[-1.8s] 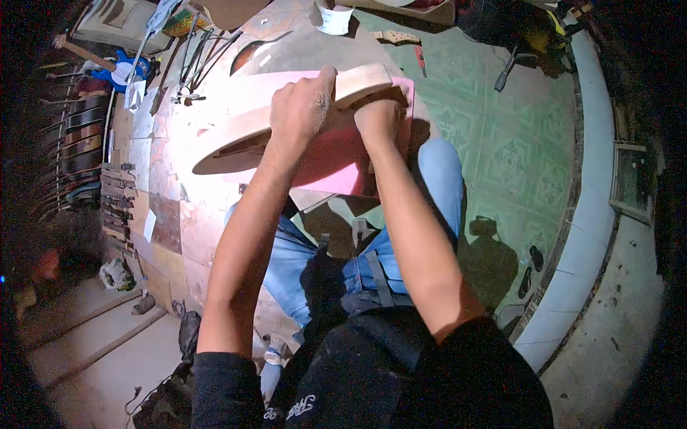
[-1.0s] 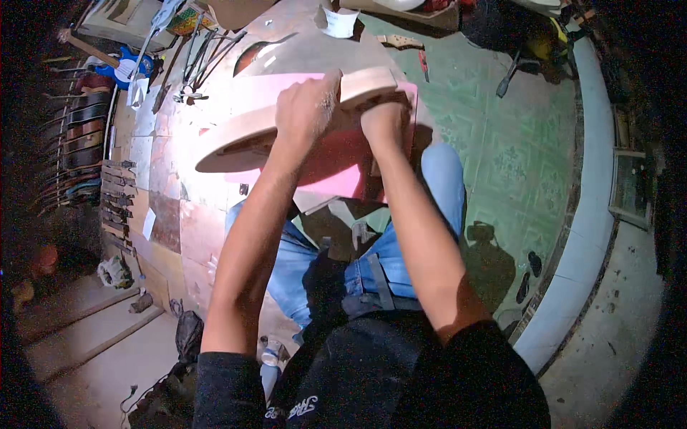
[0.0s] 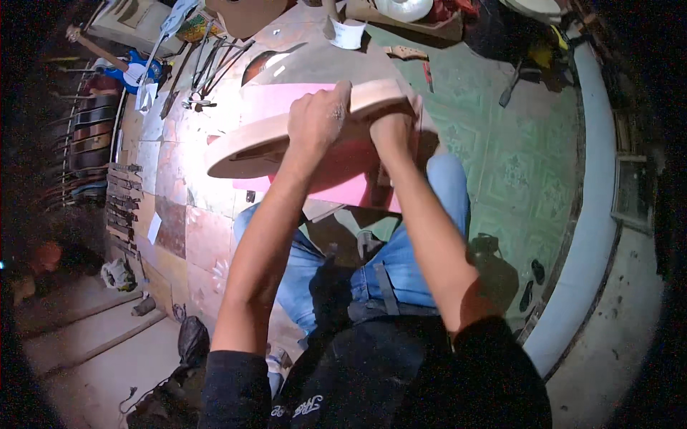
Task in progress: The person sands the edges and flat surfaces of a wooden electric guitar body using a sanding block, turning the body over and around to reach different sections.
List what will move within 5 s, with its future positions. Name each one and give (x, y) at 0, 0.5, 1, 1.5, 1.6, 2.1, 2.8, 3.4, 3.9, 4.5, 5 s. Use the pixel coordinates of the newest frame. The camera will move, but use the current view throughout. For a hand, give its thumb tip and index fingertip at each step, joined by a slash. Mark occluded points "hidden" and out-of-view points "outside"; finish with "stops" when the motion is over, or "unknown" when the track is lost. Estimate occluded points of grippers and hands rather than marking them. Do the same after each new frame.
unfinished wooden electric guitar body: (306, 131) (304, 128) (306, 126) (304, 124) (305, 124) (327, 124) (314, 144) (318, 155) (330, 154) (341, 160) (346, 165)
flat sanding block: hidden (371, 154) (367, 155) (364, 154) (377, 144) (405, 144) (285, 172) (333, 202) (330, 197) (311, 228) (314, 235)
left hand: (341, 96)/(341, 92) (337, 94)/(335, 90) (334, 93)/(333, 88) (332, 92)/(328, 88) (333, 93)/(329, 87) (319, 136)/(296, 93) (289, 185)/(248, 163) (279, 202)/(263, 184) (297, 209)/(283, 197) (313, 235)/(287, 220) (319, 254)/(293, 234)
right hand: (388, 106)/(400, 97) (362, 155)/(368, 124) (357, 156)/(364, 125) (370, 148)/(372, 143) (380, 142)/(376, 142) (400, 160)/(400, 141) (327, 211)/(295, 163) (350, 224)/(322, 200) (353, 229)/(321, 198) (336, 247)/(306, 214) (335, 249)/(303, 224)

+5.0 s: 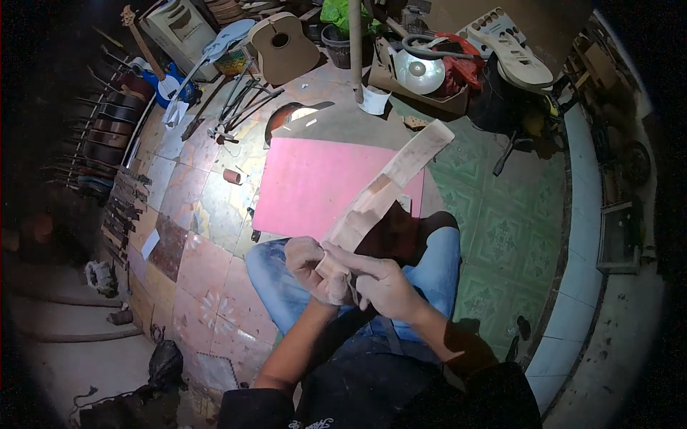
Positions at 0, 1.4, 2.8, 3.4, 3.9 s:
unfinished wooden electric guitar body: (374, 204) (362, 173) (368, 167) (380, 169) (373, 170)
flat sanding block: (339, 258) (334, 212) (402, 142) (411, 145) (420, 122)
left hand: (343, 274)/(320, 256) (319, 219)/(304, 206) (342, 204)/(324, 192) (357, 214)/(340, 200) (348, 217)/(331, 206)
right hand: (354, 273)/(332, 248) (346, 246)/(333, 207) (418, 148)/(399, 126) (422, 160)/(403, 136) (438, 157)/(415, 131)

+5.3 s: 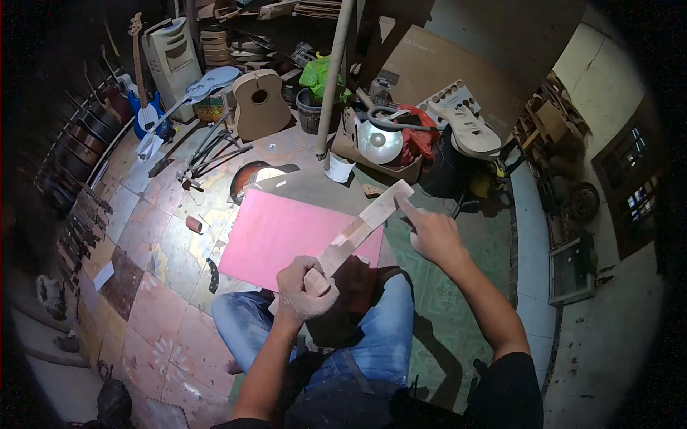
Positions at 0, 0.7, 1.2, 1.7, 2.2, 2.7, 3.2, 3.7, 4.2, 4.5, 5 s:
unfinished wooden electric guitar body: (354, 236) (346, 233) (331, 229) (341, 235) (325, 251) (308, 272) (303, 277) (319, 283) (341, 282) (357, 285) (373, 289)
flat sanding block: (404, 206) (371, 230) (351, 219) (374, 217) (391, 235) (362, 306) (353, 338) (372, 356) (377, 370) (395, 372) hidden
left hand: (327, 279)/(315, 269) (315, 278)/(302, 269) (303, 269)/(289, 259) (307, 271)/(296, 261) (288, 231)/(274, 212) (274, 225)/(253, 217) (272, 250)/(261, 239) (311, 268)/(292, 242) (346, 278)/(334, 240) (366, 288)/(349, 253) (376, 297)/(366, 255)
right hand: (418, 232)/(398, 198) (387, 253)/(373, 220) (360, 243)/(350, 212) (390, 237)/(376, 207) (407, 244)/(392, 240) (363, 314)/(359, 298) (339, 349)/(340, 323) (362, 371)/(361, 344) (365, 386)/(369, 359) (383, 386)/(385, 359) (400, 379)/(393, 360)

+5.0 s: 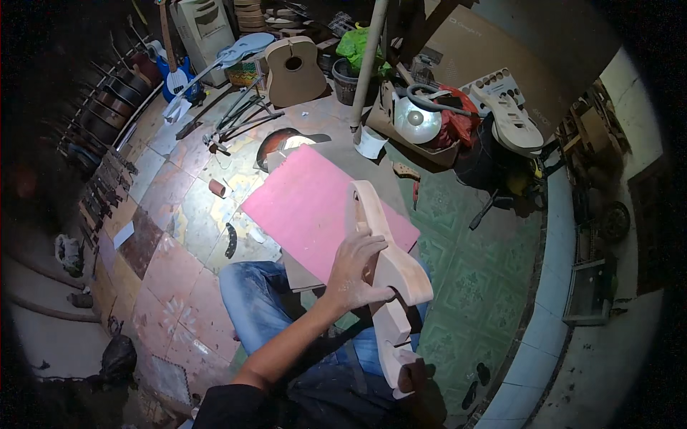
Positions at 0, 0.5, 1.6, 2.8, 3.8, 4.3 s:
unfinished wooden electric guitar body: (386, 281) (388, 278) (376, 240) (367, 226) (357, 224) (351, 222)
flat sanding block: hidden hidden (397, 302) (401, 263) (359, 261) (350, 258)
left hand: (388, 290)/(383, 243) (389, 283)/(388, 241) (386, 330)/(371, 281) (407, 335)/(398, 288) (335, 286)/(334, 283) (306, 280)/(314, 277)
right hand: (396, 380)/(394, 358) (399, 376)/(394, 355) (418, 320)/(396, 292) (432, 282)/(398, 251) (367, 295)/(352, 265) (351, 292)/(337, 266)

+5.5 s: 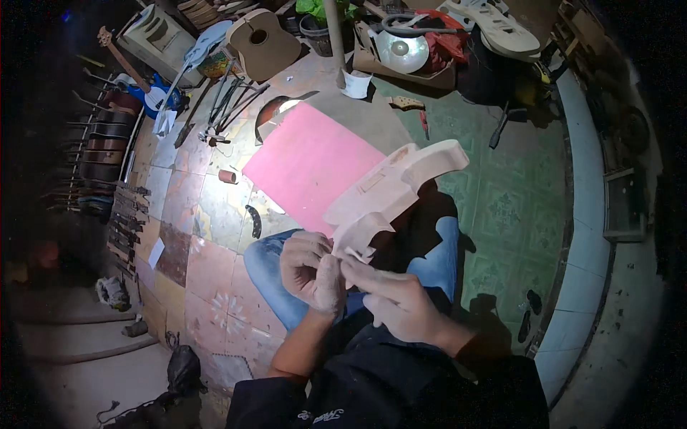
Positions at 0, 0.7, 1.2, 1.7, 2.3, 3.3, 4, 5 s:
unfinished wooden electric guitar body: (381, 195) (394, 202) stops
flat sanding block: (354, 261) (354, 255) (361, 242) (356, 240) (361, 233) (357, 225) (359, 229) (359, 245)
left hand: (331, 254)/(321, 262) (329, 261)/(326, 262) (338, 261)/(331, 264) (326, 256)/(321, 259) (320, 244)/(316, 252) (319, 239)/(313, 246) (323, 244)/(319, 250) (330, 249)/(327, 255)
right hand: (374, 285)/(348, 259) (371, 292)/(345, 257) (375, 280)/(354, 248) (370, 274)/(349, 243) (371, 265)/(356, 237) (371, 261)/(352, 233) (373, 255)/(355, 230) (373, 275)/(353, 242)

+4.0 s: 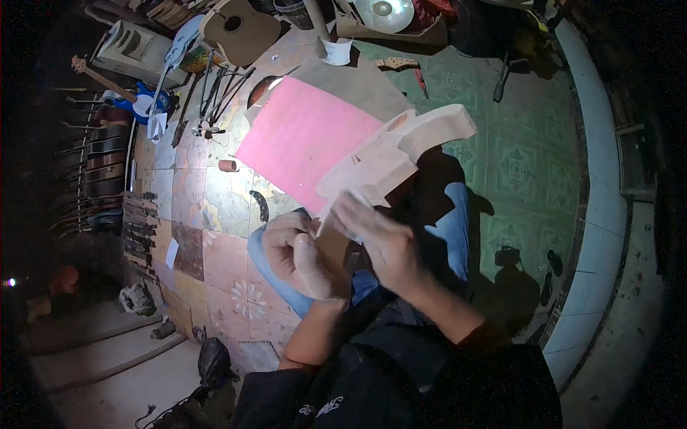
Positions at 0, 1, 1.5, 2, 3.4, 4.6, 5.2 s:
unfinished wooden electric guitar body: (374, 169) (376, 173) (374, 170) (365, 169) (361, 157) (336, 160) (344, 161)
flat sanding block: (346, 207) (346, 225) (345, 229) (386, 195) (392, 235) (284, 219) (292, 215)
left hand: (298, 233)/(298, 238) (306, 238)/(308, 243) (307, 234)/(307, 240) (275, 212)/(279, 211) (284, 193)/(316, 198) (248, 213)/(261, 214) (250, 215)/(266, 216)
right hand: (365, 234)/(341, 209) (366, 256)/(338, 224) (368, 254)/(342, 226) (404, 236)/(385, 188) (408, 252)/(388, 228) (325, 250)/(284, 214) (329, 254)/(289, 210)

